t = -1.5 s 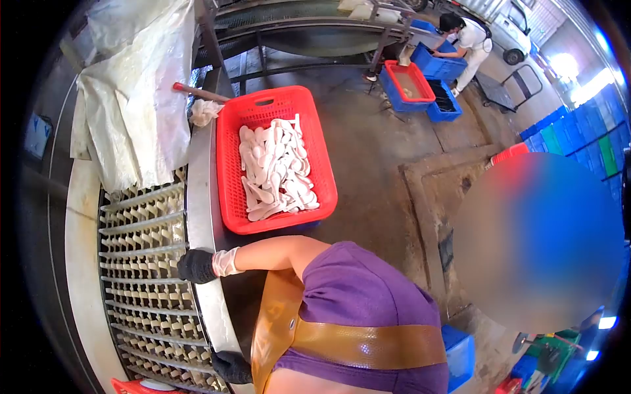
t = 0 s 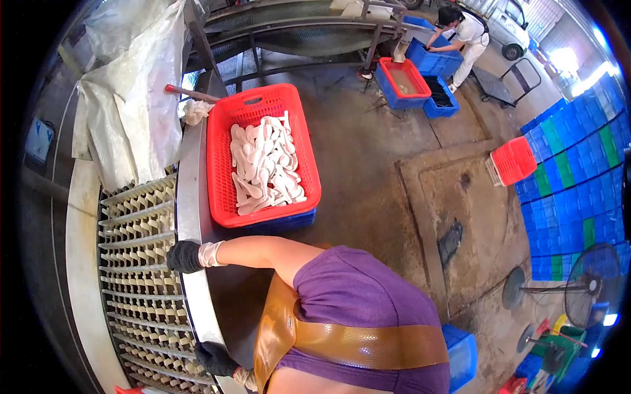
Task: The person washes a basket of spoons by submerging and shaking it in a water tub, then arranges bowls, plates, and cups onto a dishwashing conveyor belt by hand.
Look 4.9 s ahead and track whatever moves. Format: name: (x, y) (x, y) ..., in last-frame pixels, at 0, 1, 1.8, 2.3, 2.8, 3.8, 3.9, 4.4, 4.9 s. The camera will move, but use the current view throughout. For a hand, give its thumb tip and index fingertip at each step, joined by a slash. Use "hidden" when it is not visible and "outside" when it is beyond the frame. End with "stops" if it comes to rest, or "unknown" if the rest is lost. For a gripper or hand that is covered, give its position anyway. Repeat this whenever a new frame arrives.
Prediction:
white bowl with blue pattern: hidden hidden hidden hidden (158, 199) (158, 199) (158, 199) (158, 199) (139, 229)
left hand: (202, 345)/(198, 345) (196, 336)/(191, 337) (193, 332)/(189, 333) (190, 328)/(186, 329) (189, 326)/(186, 327) (187, 318)/(183, 320) (187, 320)/(183, 322) (188, 331)/(183, 331) (186, 338)/(183, 337)
right hand: (177, 267)/(178, 264) (173, 257)/(174, 254) (172, 253)/(173, 252) (173, 248)/(175, 246) (172, 247)/(173, 245) (172, 243)/(172, 239) (172, 244)/(172, 241) (167, 245)/(160, 241) (137, 238)/(135, 231)

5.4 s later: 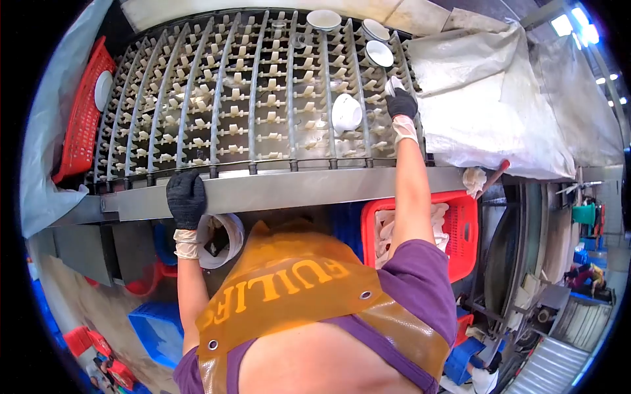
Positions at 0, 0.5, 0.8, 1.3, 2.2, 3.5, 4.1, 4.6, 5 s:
white bowl with blue pattern: (346, 113) (346, 113) (346, 113) (345, 117) (350, 129) stops
white bowl with blue pattern: (394, 87) (344, 82) stops
white bowl with blue pattern: (379, 53) (379, 53) (379, 53) (379, 53) (376, 55) (340, 57) stops
white bowl with blue pattern: (376, 30) (376, 30) (376, 30) (376, 30) (376, 30) (376, 30) (369, 38) (364, 49) (364, 49)
clear glass cup: hidden (371, 117) (374, 115) (309, 96) stops
left hand: (196, 179)/(195, 172) (205, 176)/(206, 170) (213, 171)/(212, 167) (223, 174)/(220, 167) (242, 172)/(240, 165) (268, 169)/(267, 159) (284, 166)/(286, 158) (298, 166)/(298, 161) (304, 169)/(305, 160)
right hand: (385, 94)/(393, 86) (371, 125)/(367, 108) (371, 128)/(371, 105) (326, 96)/(333, 84) (361, 62)/(366, 53) (311, 53)/(305, 40) (375, 25)/(383, 21) (404, 40)/(405, 38) (403, 64)/(404, 52)

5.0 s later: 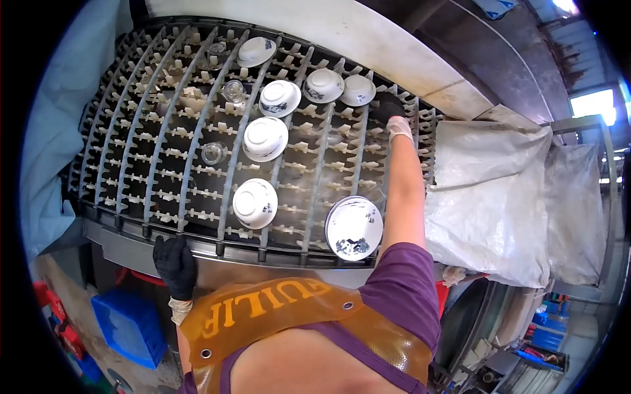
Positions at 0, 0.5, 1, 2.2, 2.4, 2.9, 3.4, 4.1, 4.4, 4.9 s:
clear glass cup: (378, 111) (378, 115) (371, 189) (374, 179) stops
clear glass cup: hidden hidden hidden (421, 227) (409, 233) (361, 232) stops
white bowl with blue flowers: hidden hidden hidden hidden hidden (435, 258) (428, 243) (391, 223) stops
white plate with blue flowers: hidden hidden hidden hidden hidden hidden (453, 255) (448, 236) (458, 224) (422, 212)
left hand: (182, 249)/(182, 242) (196, 253)/(194, 247) (207, 257)/(207, 250) (242, 265)/(240, 258) (250, 264)/(247, 257) (269, 269)/(268, 262) (280, 267)/(277, 261) (287, 265)/(285, 257) (304, 268)/(300, 261) (308, 268)/(308, 261)
right hand: (371, 114)/(378, 97) (393, 108)/(399, 104) (368, 194)/(377, 176) (415, 227)/(424, 216) (406, 243)/(413, 222) (369, 248)/(383, 225) (419, 248)/(424, 241) (450, 241)/(466, 250) (455, 230)/(461, 226) (447, 191)/(453, 178)

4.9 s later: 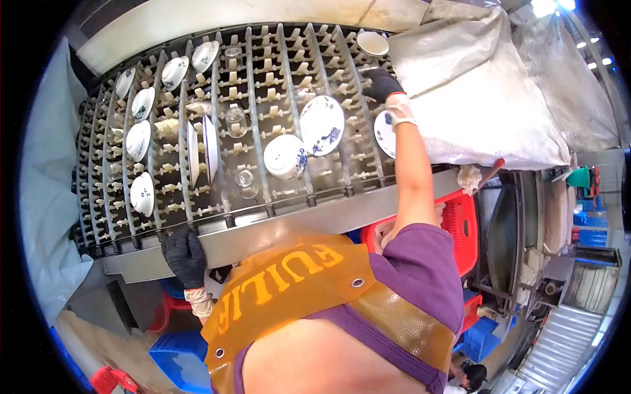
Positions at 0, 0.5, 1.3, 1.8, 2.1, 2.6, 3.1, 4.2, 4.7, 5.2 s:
white plate with blue flowers: (387, 134) (383, 139) (374, 143) stops
clear glass cup: hidden (371, 71) (358, 66) (342, 92) stops
white bowl with blue pattern: (373, 42) (373, 42) (373, 42) (348, 44) (339, 39) (335, 59) stops
small white bowl: hidden (403, 50) (403, 50) (403, 50) (403, 50) (391, 42) (362, 55) stops
white bowl with blue flowers: hidden hidden hidden hidden hidden hidden (434, 139) (384, 121) stops
white bowl with blue flowers: hidden hidden hidden hidden hidden hidden hidden (439, 139) (419, 144) (413, 143)
left hand: (190, 237)/(189, 230) (198, 229)/(195, 225) (213, 226)/(210, 221) (227, 219)/(226, 218) (231, 218)/(231, 216) (238, 215)/(233, 213) (251, 214)/(249, 211) (289, 208)/(284, 207) (297, 206)/(290, 204) (315, 203)/(309, 200)
right hand: (364, 91)/(365, 75) (387, 119)/(388, 113) (355, 74)/(361, 60) (353, 67)/(353, 58) (342, 39)/(343, 38) (382, 45)/(387, 43) (430, 123)/(438, 112) (436, 147)/(439, 129) (418, 159)/(414, 155) (455, 147)/(467, 145)

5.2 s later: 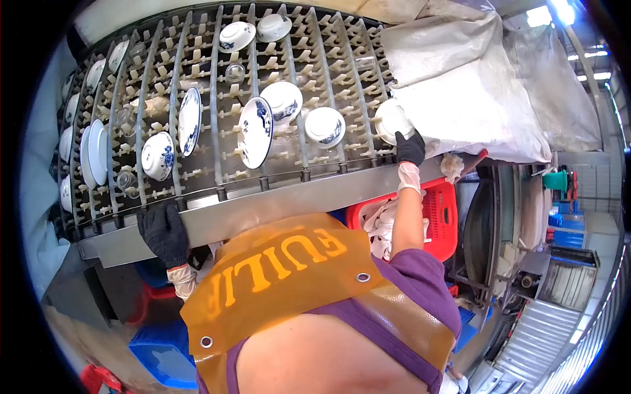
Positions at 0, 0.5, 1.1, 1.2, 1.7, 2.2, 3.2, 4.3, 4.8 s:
white plate with blue flowers: (393, 121) (336, 70) (325, 71) stops
clear glass cup: (366, 67) (362, 66) (359, 66) (358, 62) (339, 68) stops
white plate with blue flowers: hidden (398, 68) (398, 68) (398, 68) (392, 68) (381, 36) (359, 36) stops
white plate with blue flowers: hidden hidden hidden hidden hidden hidden (429, 113) (410, 131) (408, 134)
white plate with blue flowers: hidden hidden hidden hidden hidden hidden hidden (407, 89) (406, 73)
clear glass cup: hidden hidden hidden hidden hidden hidden (408, 133) (375, 113) (375, 113)
left hand: (170, 208)/(167, 204) (182, 205)/(179, 202) (188, 199)/(183, 197) (190, 198)/(183, 196) (204, 204)/(199, 197) (215, 201)/(209, 194) (243, 194)/(236, 190) (276, 188)/(271, 182) (288, 187)/(282, 181)
right hand: (395, 133)/(414, 131) (345, 82)/(341, 80) (357, 77)/(356, 57) (359, 72)/(358, 53) (392, 61)/(400, 53) (394, 37)/(391, 34) (404, 132)/(408, 125) (419, 114)/(421, 110) (421, 65)/(420, 64)

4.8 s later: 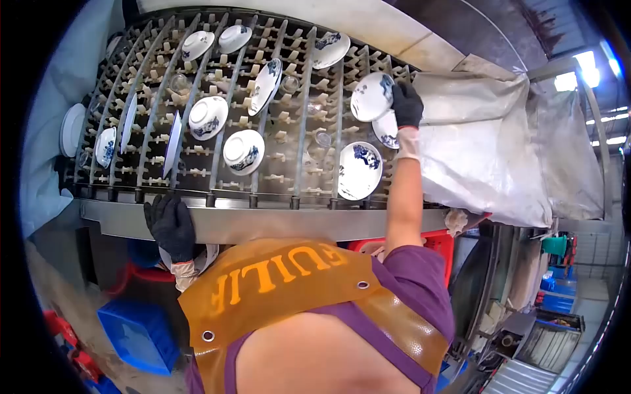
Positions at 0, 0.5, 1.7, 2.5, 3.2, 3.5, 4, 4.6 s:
white plate with blue flowers: (373, 97) (360, 92) stops
white plate with blue flowers: (388, 128) (386, 118) (373, 123) stops
white bowl with blue pattern: hidden hidden (422, 115) (390, 126) stops
crumpled clear plastic wrap: hidden hidden (248, 182) (276, 186) (198, 266) (197, 305) hidden hidden
white plate with blue flowers: hidden hidden hidden hidden (435, 167) (430, 165) (419, 161) (401, 163)
left hand: (178, 204)/(175, 197) (192, 205)/(189, 198) (243, 185)/(238, 170) (281, 178)/(281, 165) (216, 243)/(213, 233) (190, 303)/(187, 297) (206, 269)/(193, 264) (305, 211)/(292, 205)
right hand: (391, 87)/(393, 87) (398, 107)/(401, 99) (407, 133)/(417, 105) (427, 178)/(434, 171) (428, 187)/(444, 187) (437, 174)/(449, 170) (429, 180)/(426, 180) (438, 184)/(446, 162)

